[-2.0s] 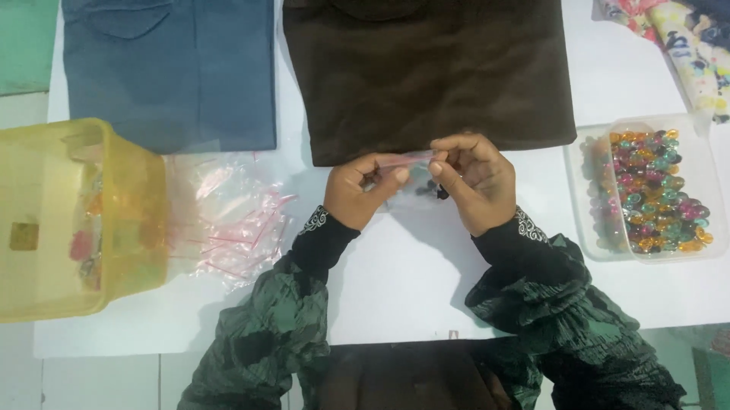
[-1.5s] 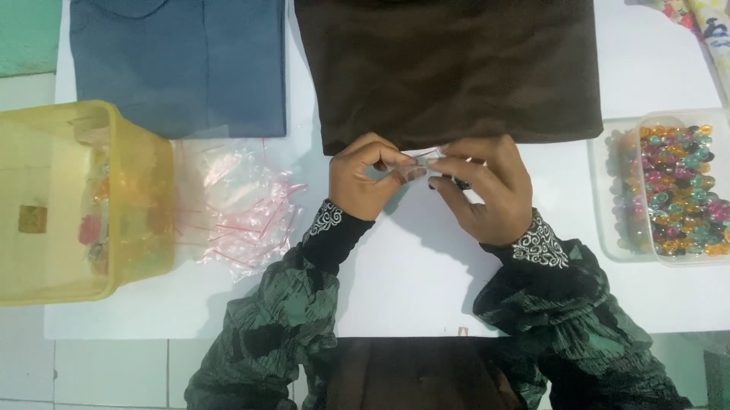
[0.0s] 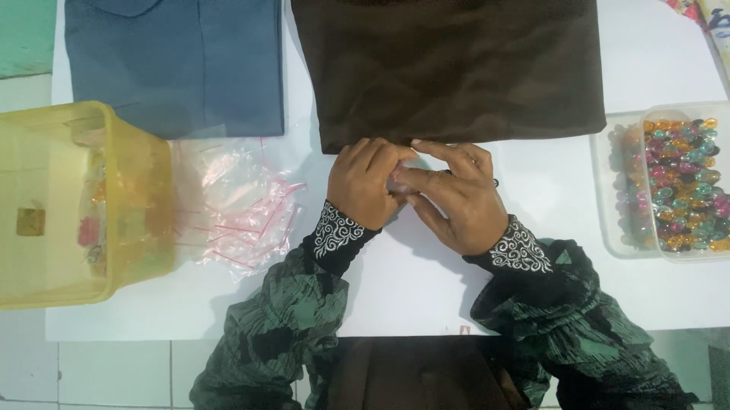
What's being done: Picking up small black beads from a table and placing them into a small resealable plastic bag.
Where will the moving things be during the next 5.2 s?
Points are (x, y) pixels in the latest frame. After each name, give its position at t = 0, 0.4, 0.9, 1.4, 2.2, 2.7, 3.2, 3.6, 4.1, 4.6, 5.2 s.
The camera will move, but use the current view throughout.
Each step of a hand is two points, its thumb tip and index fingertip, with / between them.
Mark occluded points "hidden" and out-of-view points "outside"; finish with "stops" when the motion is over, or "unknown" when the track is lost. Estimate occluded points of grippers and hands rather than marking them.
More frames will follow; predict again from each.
small clear zip bag: (398, 180) (397, 179) (401, 174) (408, 182) (414, 191) (410, 184) stops
left hand: (411, 174)/(412, 160) (408, 173)/(413, 161) (421, 171)/(411, 162) (440, 182)/(421, 177) (442, 193)/(422, 186) (438, 184)/(422, 181) (441, 177)/(425, 175) (446, 181)/(428, 180) (432, 188)/(422, 188) (441, 180)/(426, 179) (443, 186)/(429, 183)
right hand: (410, 190)/(399, 183) (406, 195)/(402, 189) (445, 179)/(439, 166) (490, 179)/(483, 161) (435, 187)/(429, 185) (441, 176)/(430, 176) (477, 190)/(469, 180) (475, 186)/(469, 182) (427, 184)/(422, 185) (462, 171)/(455, 170) (455, 173)/(455, 165)

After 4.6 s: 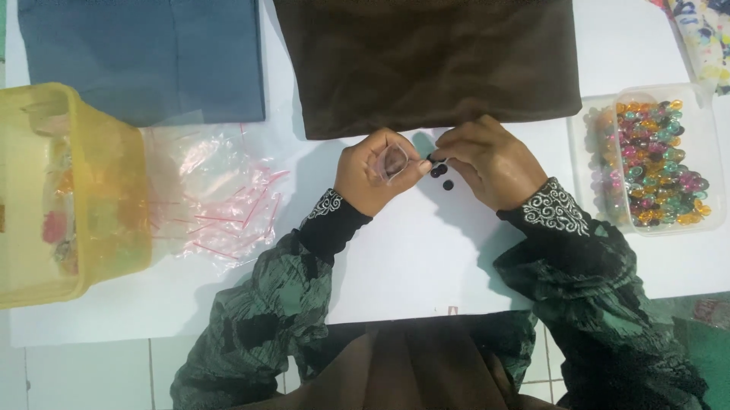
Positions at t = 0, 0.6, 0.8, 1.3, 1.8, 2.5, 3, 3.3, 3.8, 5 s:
small clear zip bag: (391, 163) (393, 166) (394, 167) (389, 171) (388, 162) (394, 166) (386, 173) (386, 177) (383, 159) (380, 158)
small black bead: hidden (432, 157) (432, 158) (395, 176) hidden hidden hidden hidden hidden hidden
left hand: (427, 163)/(412, 162) (429, 168)/(416, 166) (429, 168)/(415, 166) (423, 167)/(412, 167) (426, 163)/(410, 162) (424, 170)/(409, 171) (423, 176)/(407, 167) (416, 170)/(404, 176) (419, 161)/(402, 159) (417, 158)/(401, 158)
right hand: (447, 154)/(440, 153) (439, 157)/(439, 148) (443, 154)/(441, 148) (407, 162)/(399, 163) (425, 165)/(426, 159) (422, 148)/(417, 146) (399, 175)/(401, 168) (393, 181)/(403, 178) (440, 167)/(435, 150) (427, 145)/(415, 139)

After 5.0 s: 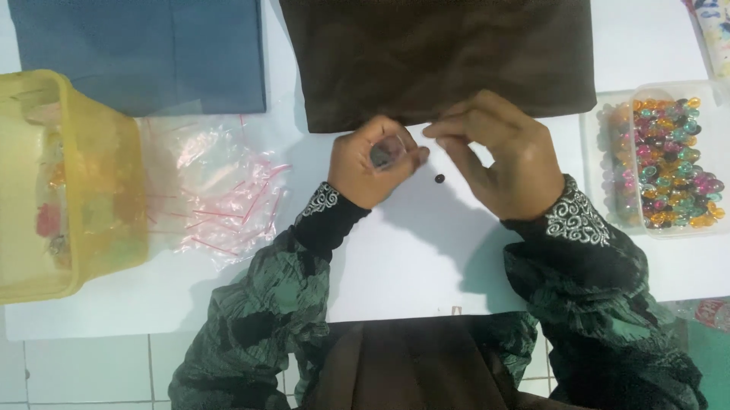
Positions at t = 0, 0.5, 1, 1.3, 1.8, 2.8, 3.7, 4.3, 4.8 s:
small clear zip bag: (387, 153) (382, 150) (389, 169) (409, 169) (433, 159) (421, 166) (434, 146) (429, 115) (438, 131)
small black bead: (439, 178) (433, 180) (389, 175) hidden hidden hidden hidden hidden hidden
left hand: (425, 153)/(408, 153) (417, 147)/(405, 143) (420, 166)/(410, 164) (437, 186)/(433, 149) (450, 192)/(441, 140) (428, 139)/(426, 141) (434, 153)/(426, 125) (427, 156)/(425, 122) (432, 151)/(429, 124)
right hand: (437, 140)/(424, 133) (442, 190)/(435, 183) (407, 171)/(397, 166) (421, 167)/(425, 157) (456, 125)/(466, 105) (437, 140)/(441, 146) (441, 137)/(447, 133) (459, 126)/(452, 116) (441, 133)/(447, 133)

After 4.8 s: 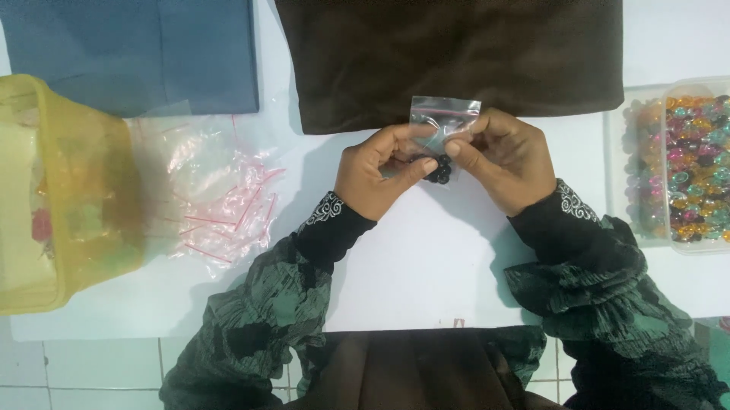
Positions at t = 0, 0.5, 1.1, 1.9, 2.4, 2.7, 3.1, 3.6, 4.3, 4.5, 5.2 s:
small clear zip bag: (440, 139) (437, 150) (429, 158) (431, 163) (429, 168) (424, 158) (444, 127) (480, 78) (433, 111) (430, 113) (446, 132)
left hand: (433, 160)/(431, 131) (420, 144)/(426, 133) (427, 148)/(416, 144) (425, 135)/(429, 142) (430, 144)/(431, 143) (410, 129)/(424, 130) (437, 166)/(428, 128) (434, 159)/(425, 112) (429, 154)/(428, 132) (429, 155)/(424, 131) (438, 165)/(430, 130)
right hand: (444, 141)/(451, 141) (435, 155)/(440, 152) (441, 149)/(446, 148) (451, 136)/(444, 147) (449, 141)/(443, 150) (441, 150)/(440, 146) (452, 134)/(456, 128) (458, 132)/(469, 115) (445, 145)/(452, 129) (444, 148)/(452, 141) (438, 152)/(441, 153)

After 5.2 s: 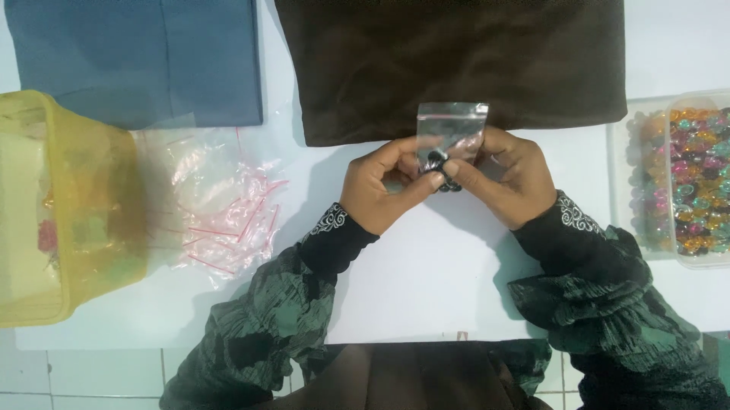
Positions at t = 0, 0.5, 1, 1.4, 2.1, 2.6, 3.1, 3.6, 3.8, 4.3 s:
small clear zip bag: (448, 146) (438, 165) (439, 162) (438, 164) (444, 179) (457, 130) (446, 125) (440, 132) (440, 131) (449, 141)
left hand: (441, 178)/(433, 143) (422, 155)/(427, 151) (414, 149)/(427, 149) (425, 159)/(425, 145) (417, 161)/(428, 162) (428, 161)/(412, 122) (433, 172)/(430, 140) (441, 179)/(432, 146) (437, 176)/(428, 146) (440, 173)/(432, 143)
right hand: (441, 166)/(443, 166) (449, 154)/(443, 165) (460, 146)/(450, 155) (457, 148)/(453, 148) (459, 186)/(456, 185) (469, 145)/(465, 148) (472, 148)/(462, 135) (447, 166)/(454, 155) (444, 168)/(452, 159) (443, 160)/(443, 161)

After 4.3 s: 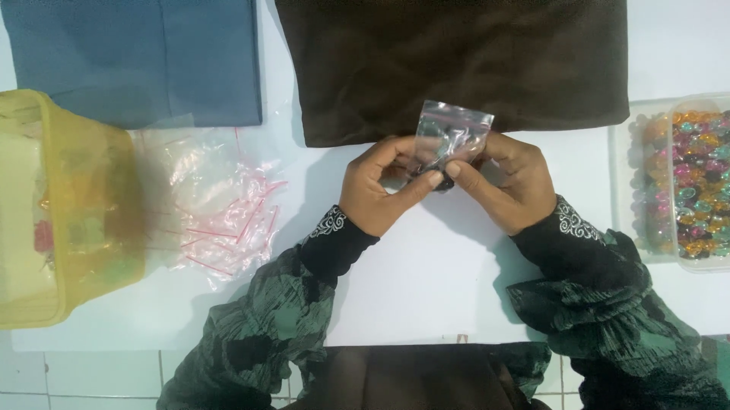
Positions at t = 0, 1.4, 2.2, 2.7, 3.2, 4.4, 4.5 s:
small clear zip bag: (451, 143) (434, 181) (429, 177) (466, 141) (449, 132) (438, 176) (435, 180)
left hand: (441, 175)/(434, 145) (437, 163)/(431, 155) (420, 150)/(424, 143) (407, 145)/(409, 132) (435, 172)/(432, 136) (429, 161)/(428, 154) (430, 161)/(430, 154)
right hand: (444, 162)/(444, 163) (447, 163)/(444, 164) (455, 153)/(447, 157) (479, 140)/(477, 142) (477, 151)/(467, 135) (451, 161)/(450, 167) (449, 165)/(448, 170)

